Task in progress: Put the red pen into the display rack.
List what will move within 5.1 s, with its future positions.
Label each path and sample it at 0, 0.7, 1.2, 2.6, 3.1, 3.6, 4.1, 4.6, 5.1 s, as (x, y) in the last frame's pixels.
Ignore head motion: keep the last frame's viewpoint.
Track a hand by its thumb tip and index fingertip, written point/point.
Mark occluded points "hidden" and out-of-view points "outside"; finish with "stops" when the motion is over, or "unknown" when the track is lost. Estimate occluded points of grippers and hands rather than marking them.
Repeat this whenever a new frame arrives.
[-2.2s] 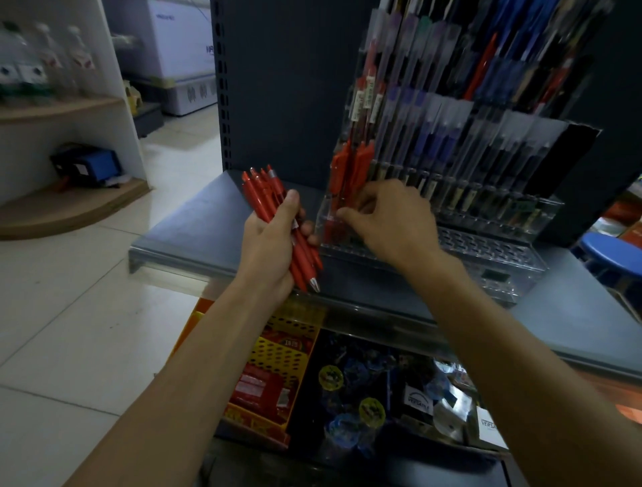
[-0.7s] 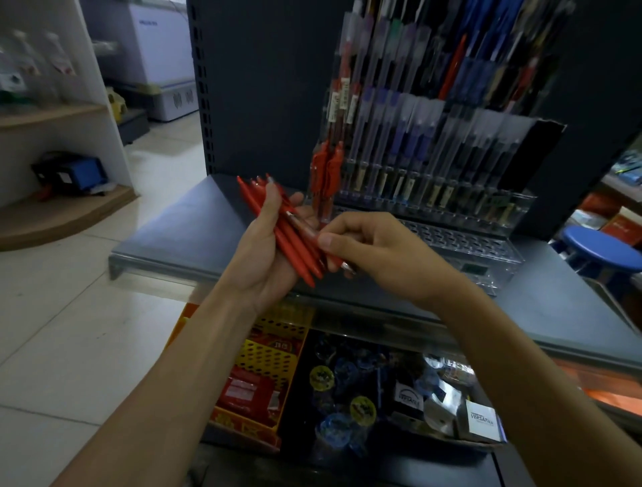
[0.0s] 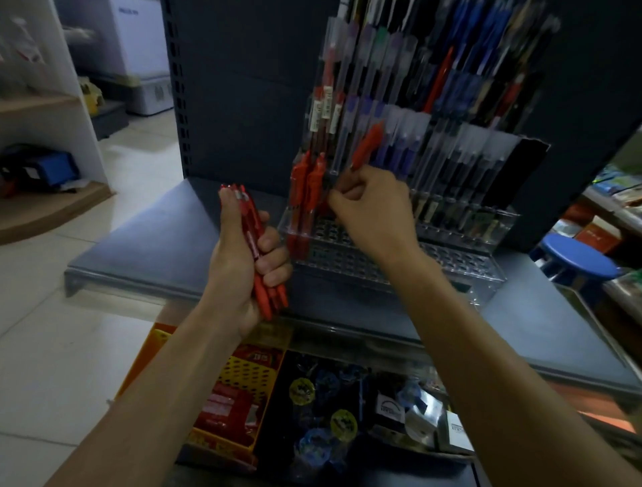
bunch of red pens: (255, 249) (260, 246) (258, 244) hidden (244, 257) (239, 242) (259, 251) stops
red pen: (355, 167) (331, 190) (330, 192) (330, 192) (330, 192) (330, 192) (330, 192) (330, 192) hidden
red pen: hidden hidden (281, 254) hidden hidden (356, 216) (360, 172) (349, 168) (329, 197)
left hand: (233, 188)/(267, 216) (273, 216)/(274, 206) (268, 216)/(288, 223) unknown
right hand: (330, 190)/(333, 189) (324, 186)/(332, 210) (281, 246)/(292, 265) unknown

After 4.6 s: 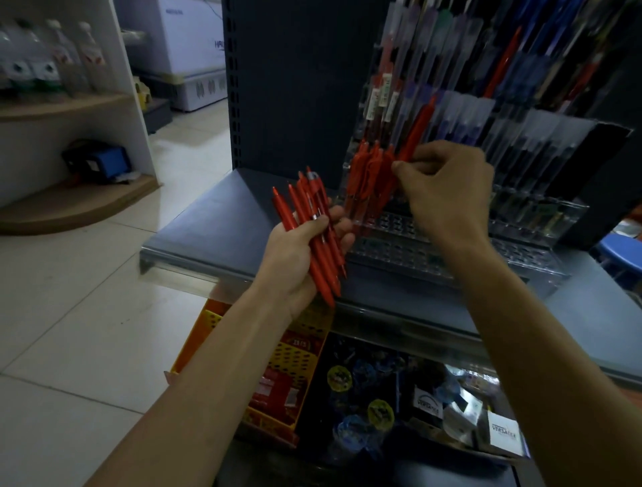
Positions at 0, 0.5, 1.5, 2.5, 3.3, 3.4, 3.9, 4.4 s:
bunch of red pens: (313, 235) (317, 235) (311, 235) (331, 252) (321, 232) (325, 230) (330, 234) (353, 255)
red pen: (406, 156) (384, 185) (382, 178) (388, 184) hidden hidden hidden hidden
red pen: hidden hidden hidden (362, 232) (389, 187) (390, 187) (383, 190) (386, 185)
red pen: hidden hidden hidden hidden (330, 218) (336, 216) (341, 221) (374, 229)
left hand: (329, 216)/(339, 204) (333, 217)/(339, 203) (327, 217)/(336, 206) (356, 232)/(368, 219) (339, 214)/(349, 203) (343, 214)/(353, 202) (346, 219)/(355, 206) (376, 229)/(391, 215)
right hand: (396, 160)/(402, 158) (370, 195)/(377, 202) (376, 171)/(386, 185) (358, 224)/(363, 235) (378, 189)/(387, 199) (378, 194)/(383, 205) (371, 210)/(379, 215) (374, 231)/(372, 238)

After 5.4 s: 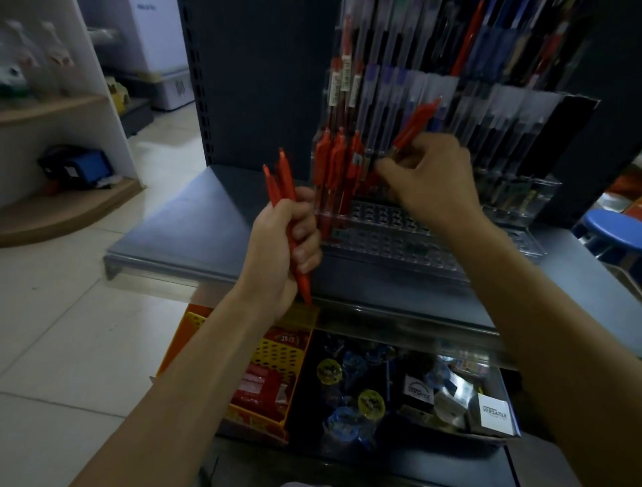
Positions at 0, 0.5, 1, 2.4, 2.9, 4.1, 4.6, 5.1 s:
bunch of red pens: (289, 223) (302, 221) (303, 214) hidden hidden hidden hidden hidden
red pen: (399, 147) (389, 142) (372, 165) (368, 163) (368, 163) hidden hidden hidden
red pen: hidden hidden hidden (408, 151) (376, 170) (365, 175) stops
red pen: hidden hidden hidden (301, 228) (302, 229) (312, 230) (326, 207) (380, 162)
left hand: (308, 204)/(314, 199) (308, 201)/(316, 186) (307, 197)/(321, 182) (306, 196)/(320, 179) (307, 198)/(320, 181) (309, 204)/(335, 191) (328, 207)/(339, 184) (318, 260)/(334, 230)
right hand: (378, 157)/(388, 168) (368, 152)/(388, 169) (358, 187)/(364, 194) (389, 165)/(394, 165) (365, 157)/(371, 160) (372, 194)/(372, 206) (326, 232)/(330, 229) (366, 177)/(373, 186)

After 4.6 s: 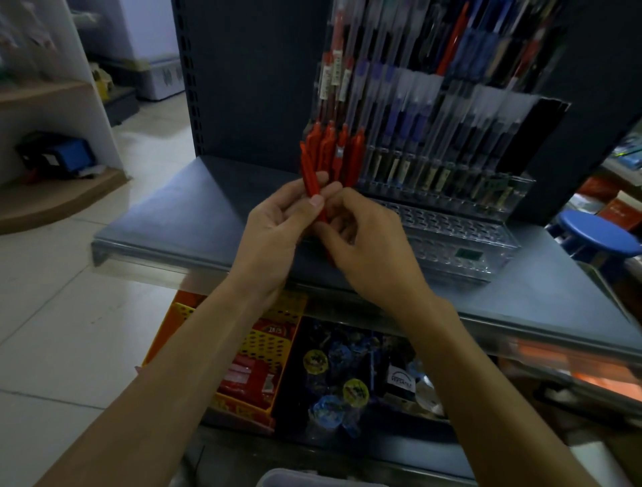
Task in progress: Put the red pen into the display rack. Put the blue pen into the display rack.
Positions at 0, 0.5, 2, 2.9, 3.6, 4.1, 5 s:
red pen: (315, 197) (367, 154) hidden hidden hidden hidden hidden
left hand: (317, 197)/(327, 174) (307, 248)/(322, 220) outside/(328, 455) outside outside outside outside
right hand: (314, 221)/(319, 217) (353, 169)/(360, 178) outside/(353, 463) outside outside outside outside

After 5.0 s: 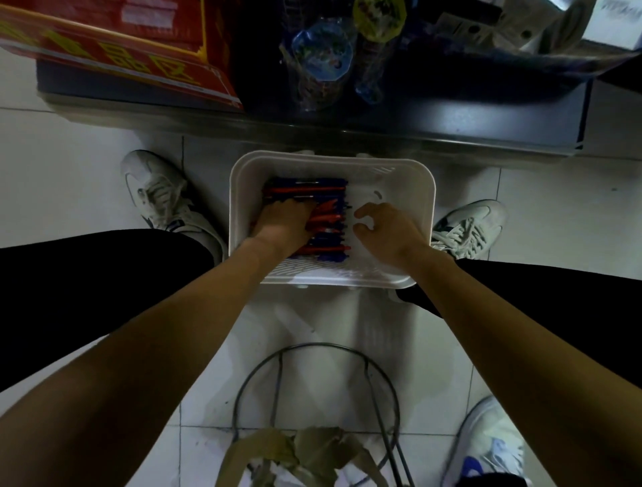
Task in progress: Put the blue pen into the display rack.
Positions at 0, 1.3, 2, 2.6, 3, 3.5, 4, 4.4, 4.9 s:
second bunch of red pens: (317, 218) (315, 224) (302, 201) (301, 221) (297, 206) (303, 204) (287, 201) (303, 247) (303, 250)
blue pen: hidden hidden (299, 193) (296, 199) (301, 207) (315, 218) (350, 215) (357, 224) (357, 224)
left hand: (310, 226)/(314, 206) (303, 225)/(305, 219) (309, 212)/(309, 200) (315, 223)/(320, 226) (319, 224)/(315, 200) (313, 229)/(313, 190) (294, 209)/(289, 191) (311, 259)/(304, 248) (303, 260)/(301, 251)
right hand: (356, 221)/(353, 212) (358, 221)/(354, 211) (359, 218)/(354, 211) (361, 217)/(356, 214) (358, 199)/(352, 210) (339, 208)/(338, 215) (380, 217)/(377, 203) (378, 192)/(369, 195) (375, 197)/(366, 205)

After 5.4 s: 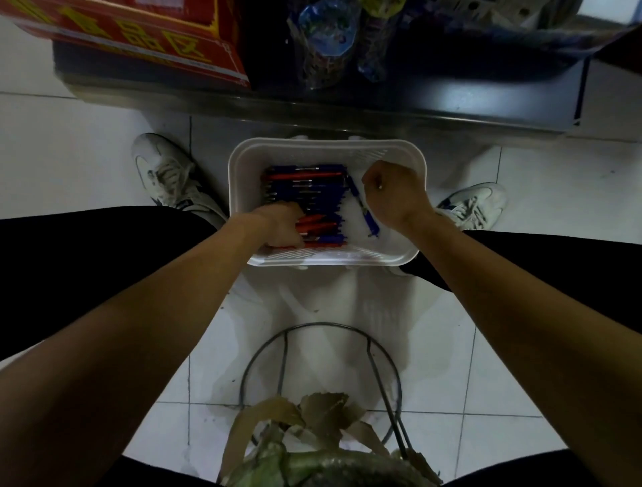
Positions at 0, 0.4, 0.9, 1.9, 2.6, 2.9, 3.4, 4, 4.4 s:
second bunch of red pens: (305, 225) (305, 224) (307, 202) (309, 188) (318, 158) (307, 77) hidden hidden hidden
red pen: hidden hidden hidden hidden (345, 165) (345, 83) hidden hidden hidden
left hand: (302, 243)/(302, 227) (305, 243)/(296, 239) (302, 218)/(305, 195) (299, 195)/(297, 183) (355, 156)/(354, 173) (365, 73)/(369, 118) unknown
right hand: (373, 177)/(366, 185) (370, 176)/(366, 187) (364, 185)/(358, 198) (362, 204)/(355, 212) (368, 131)/(347, 144) (383, 23)/(347, 47) unknown

